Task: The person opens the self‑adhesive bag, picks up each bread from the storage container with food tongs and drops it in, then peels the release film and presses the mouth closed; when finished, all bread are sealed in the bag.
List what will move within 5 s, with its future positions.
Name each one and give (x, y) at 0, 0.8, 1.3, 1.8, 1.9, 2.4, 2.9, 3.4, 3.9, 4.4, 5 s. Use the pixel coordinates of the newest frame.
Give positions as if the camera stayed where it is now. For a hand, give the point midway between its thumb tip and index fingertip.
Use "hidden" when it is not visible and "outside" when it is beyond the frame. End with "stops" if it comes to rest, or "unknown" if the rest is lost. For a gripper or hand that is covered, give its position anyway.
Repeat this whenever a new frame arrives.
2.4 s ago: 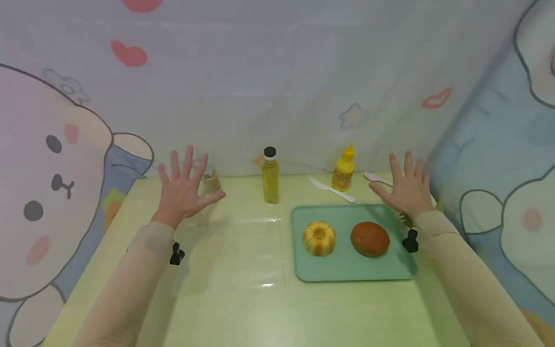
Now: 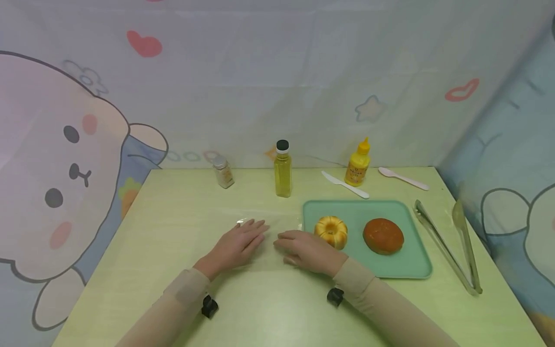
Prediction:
metal food tongs: (454, 247) (454, 247) (454, 247) (454, 247) (454, 247) (454, 247) (454, 247) (453, 241) (447, 239) (424, 247) (419, 249)
left hand: (265, 229) (257, 226) (259, 225) (259, 223) (260, 223) (259, 221) (259, 220) stops
right hand: (278, 247) (277, 241) (318, 226) (395, 221) (409, 224) (440, 236) (445, 241) (448, 234) (443, 234) (424, 247) (417, 247)

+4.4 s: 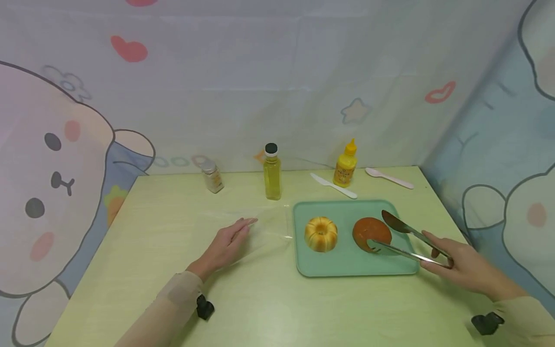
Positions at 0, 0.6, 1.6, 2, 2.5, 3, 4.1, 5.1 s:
metal food tongs: (410, 243) (405, 245) (388, 228) (349, 218) (320, 222) (316, 226) (304, 229) (285, 234)
brown oval bun: (372, 235) (372, 235) (352, 215) (316, 208) (289, 218) (284, 227) (277, 233) (261, 238)
left hand: (252, 221) (253, 220) (252, 219) (252, 220) (252, 218) (253, 220) (257, 223) (268, 226)
right hand: (410, 243) (404, 244) (387, 229) (353, 219) (326, 223) (321, 225) (311, 225) (290, 231)

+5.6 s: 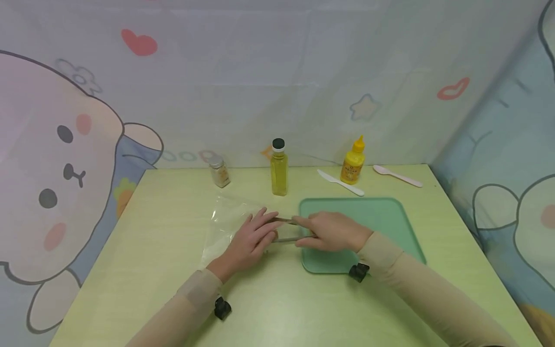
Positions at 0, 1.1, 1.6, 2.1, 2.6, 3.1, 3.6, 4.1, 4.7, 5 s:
metal food tongs: (284, 230) (278, 231) (285, 232) (305, 226) (342, 219) (367, 224) (365, 234) (361, 234) (360, 225) (354, 221)
yellow fluted ring bread: (327, 231) (327, 231) (327, 231) (327, 231) (327, 231) (327, 231) (327, 231) (328, 231) (325, 219) (318, 215)
left hand: (277, 225) (282, 225) (272, 221) (263, 218) (256, 217) stops
right hand: (291, 230) (284, 233) (295, 231) (313, 225) (339, 219) (366, 224) (364, 233) (362, 232) (363, 225) (357, 223)

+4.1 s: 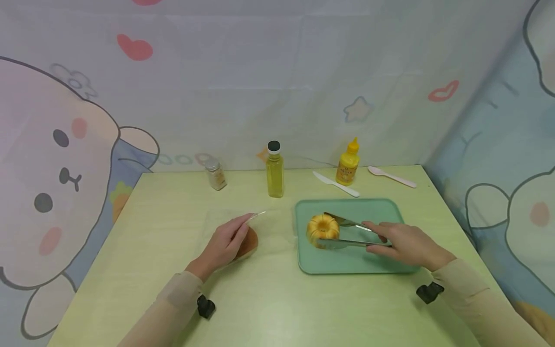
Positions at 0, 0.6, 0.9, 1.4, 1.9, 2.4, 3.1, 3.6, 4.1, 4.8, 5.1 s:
metal food tongs: (356, 234) (356, 226) (349, 222) (334, 223) (325, 228) (320, 230) (312, 229) (308, 229) (316, 227) (357, 213) (385, 209)
yellow fluted ring bread: (323, 231) (320, 220) (313, 216) (297, 218) (290, 226) (284, 232) (277, 233) stops
right hand: (357, 233) (358, 226) (352, 223) (336, 222) (329, 227) (322, 228) (312, 228) (308, 228) (316, 226) (355, 216) (380, 210)

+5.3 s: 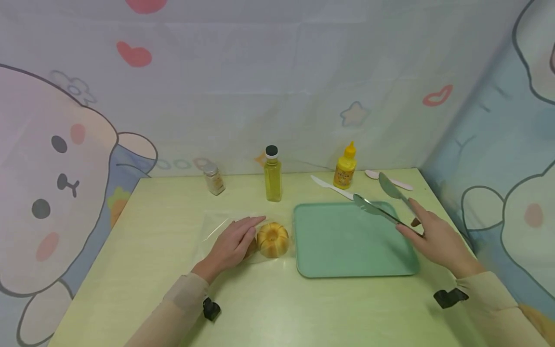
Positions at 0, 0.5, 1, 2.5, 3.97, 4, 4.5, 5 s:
clear plastic bag: (246, 239) (246, 239) (245, 239) (246, 241) (247, 241) (247, 241) (247, 244) (257, 242)
metal food tongs: (398, 209) (432, 218) (437, 234) (436, 240) stops
yellow fluted ring bread: (272, 240) (272, 240) (272, 240) (272, 240) (273, 239) (273, 239) (273, 235) (273, 221)
right hand: (394, 211) (422, 218) (427, 226) (361, 221) (278, 248) (278, 248) (280, 245) (290, 225)

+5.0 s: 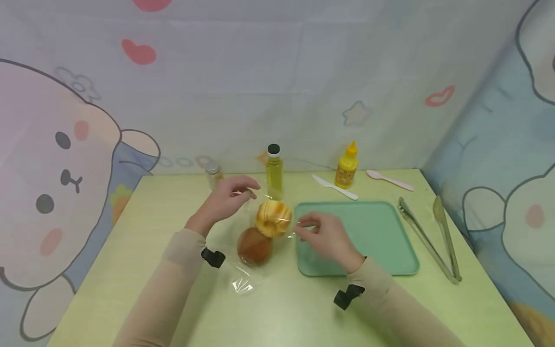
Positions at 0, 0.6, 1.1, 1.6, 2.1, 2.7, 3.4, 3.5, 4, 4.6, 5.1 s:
clear plastic bag: (258, 240) (266, 238) (266, 230) (262, 220) (263, 222) (261, 224) (266, 227) (267, 227) stops
brown oval bun: (254, 247) (266, 247) (270, 243) (269, 233) (269, 236) (267, 237) (274, 242) stops
yellow fluted ring bread: (274, 219) (268, 217) (264, 217) (259, 212) (256, 214) (253, 216) (257, 221) stops
left hand: (254, 190) (247, 195) (235, 200) (228, 198) (229, 195) (225, 195) (264, 194) (276, 193) (280, 187) (272, 187) (258, 175)
right hand: (292, 223) (297, 208) (296, 201) (292, 192) (294, 189) (291, 189) (280, 189) (278, 190) (278, 191) (276, 194) (279, 191)

